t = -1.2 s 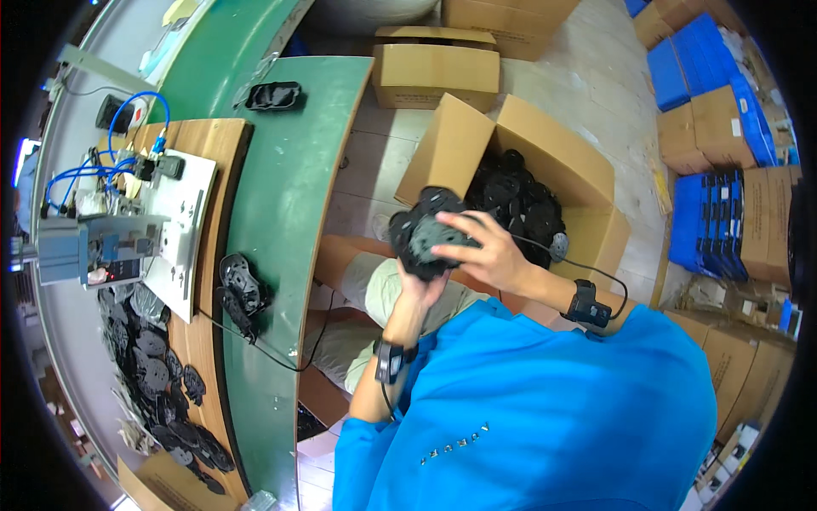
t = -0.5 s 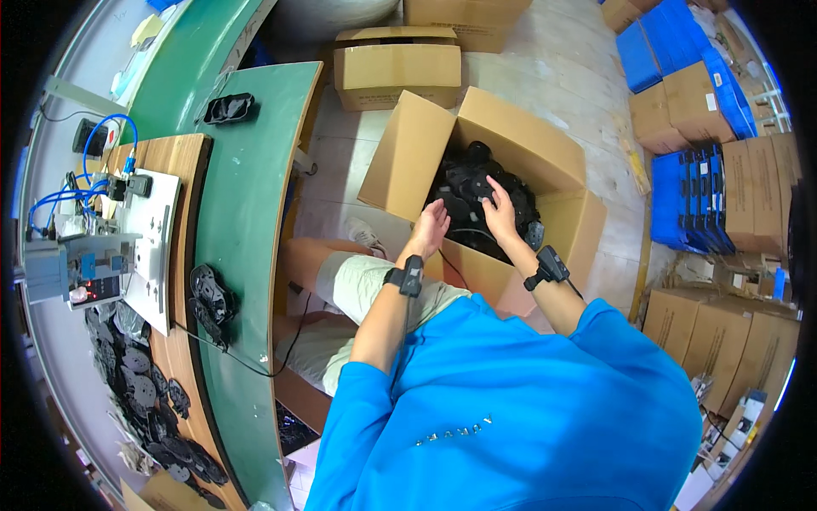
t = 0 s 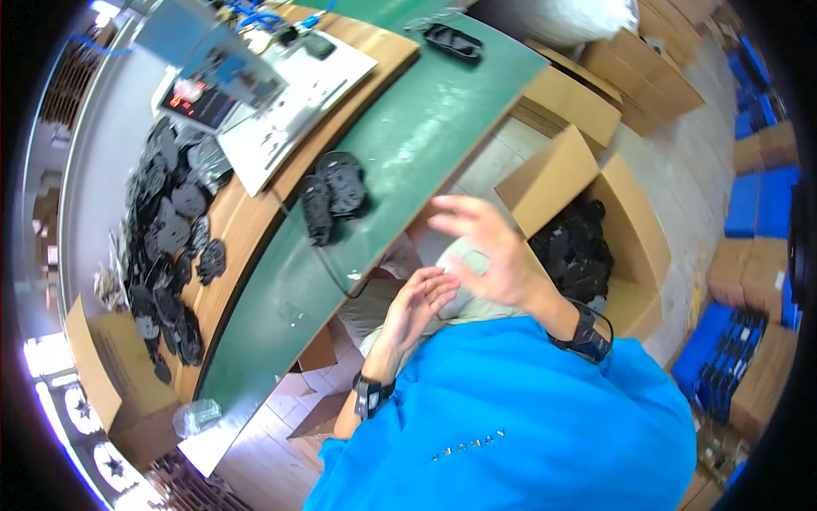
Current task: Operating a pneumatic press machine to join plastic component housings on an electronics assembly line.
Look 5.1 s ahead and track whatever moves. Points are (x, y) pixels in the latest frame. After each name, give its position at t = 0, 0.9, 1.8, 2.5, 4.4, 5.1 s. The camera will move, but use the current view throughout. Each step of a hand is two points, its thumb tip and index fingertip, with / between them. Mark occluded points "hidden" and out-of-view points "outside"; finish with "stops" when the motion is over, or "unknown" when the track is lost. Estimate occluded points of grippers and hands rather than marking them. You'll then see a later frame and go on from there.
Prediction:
stack of black plastic housings: (333, 194) (451, 221) hidden hidden hidden hidden
metal-framed eyeglasses: (429, 22) (429, 22) (429, 22) (445, 19) (324, 451) hidden
left hand: (422, 278)/(442, 267) (424, 264)/(441, 219) (278, 373)/(393, 361) (189, 484)/outside (238, 503)/(231, 485) outside
right hand: (453, 255)/(441, 217) (472, 247)/(454, 225) (556, 121)/(551, 103) (465, 25)/(452, 16) (375, 470)/(394, 461) unknown

